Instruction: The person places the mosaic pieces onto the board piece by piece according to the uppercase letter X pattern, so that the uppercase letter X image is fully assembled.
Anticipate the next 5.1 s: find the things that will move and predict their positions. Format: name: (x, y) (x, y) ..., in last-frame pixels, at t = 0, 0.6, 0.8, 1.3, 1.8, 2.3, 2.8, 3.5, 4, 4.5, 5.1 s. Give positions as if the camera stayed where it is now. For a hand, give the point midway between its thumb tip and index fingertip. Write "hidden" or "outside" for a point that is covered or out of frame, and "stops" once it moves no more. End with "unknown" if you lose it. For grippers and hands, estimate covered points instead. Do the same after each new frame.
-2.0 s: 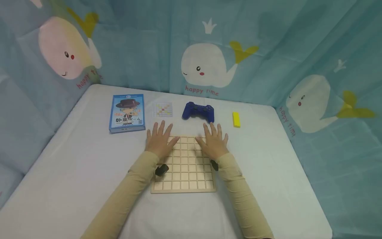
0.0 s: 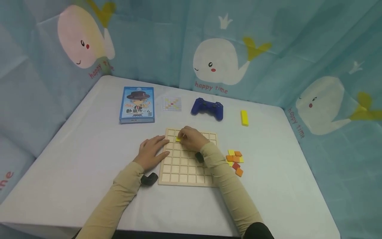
yellow square tile: (241, 159) (241, 159) (241, 159) (241, 159) (240, 159) (240, 158) (245, 158) (214, 138) (206, 141) stops
right hand: (176, 139) (174, 140) (174, 140) (195, 139) (237, 154) (237, 159) (243, 159) (211, 140) (203, 143) (203, 142) (220, 144)

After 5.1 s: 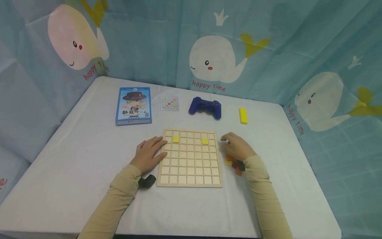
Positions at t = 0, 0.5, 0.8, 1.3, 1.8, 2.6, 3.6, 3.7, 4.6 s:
orange square tile: hidden (236, 151) (236, 151) (221, 143) (189, 143) (183, 147) stops
orange square tile: (238, 172) (238, 172) (238, 172) (238, 172) (238, 172) (238, 172) (238, 172) (238, 172) (235, 164)
right hand: (218, 144) (234, 153) (233, 153) (218, 145) (185, 146) (179, 148) (225, 155) (229, 161) (234, 166)

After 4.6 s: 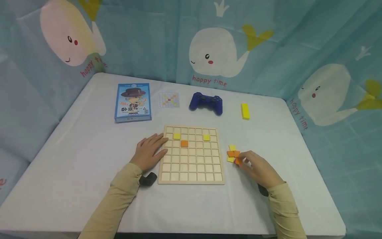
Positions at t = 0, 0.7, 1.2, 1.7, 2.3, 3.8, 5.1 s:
orange square tile: (238, 161) (202, 144) (198, 144) stops
red square tile: (238, 162) (238, 162) (238, 162) (238, 162) (238, 162) (222, 148) (191, 151)
right hand: (237, 164) (200, 146) (195, 147) (195, 147) (224, 144) (220, 151) (189, 152)

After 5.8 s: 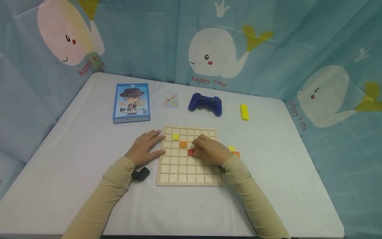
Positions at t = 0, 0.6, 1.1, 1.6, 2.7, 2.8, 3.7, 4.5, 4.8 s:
orange square tile: hidden (236, 154) (236, 155) (218, 149) (183, 161) stops
right hand: (192, 149) (234, 156) (234, 156) (215, 153) (178, 163) (178, 162) (225, 146) (228, 148) (229, 149)

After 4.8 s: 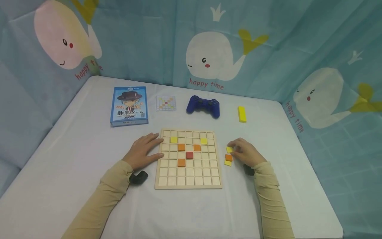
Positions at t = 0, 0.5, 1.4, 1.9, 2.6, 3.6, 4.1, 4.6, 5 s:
yellow square tile: (229, 149) (221, 149) (199, 163) stops
orange square tile: (229, 157) (229, 157) (229, 157) (229, 157) hidden (228, 157) (212, 157) (180, 166) (173, 172)
right hand: (227, 150) (219, 151) (197, 166) (196, 166) (200, 162) (227, 160) (209, 160) (177, 170) (169, 175)

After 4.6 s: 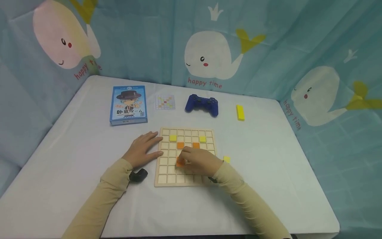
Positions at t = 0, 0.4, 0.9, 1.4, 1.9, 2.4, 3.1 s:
orange square tile: (179, 164) (172, 169) stops
yellow square tile: (227, 159) (227, 159) (227, 159) (227, 159) (227, 159) (226, 159) (214, 163)
right hand: (176, 168) (168, 172) (167, 173) (169, 171) (217, 163) (226, 164) (214, 168)

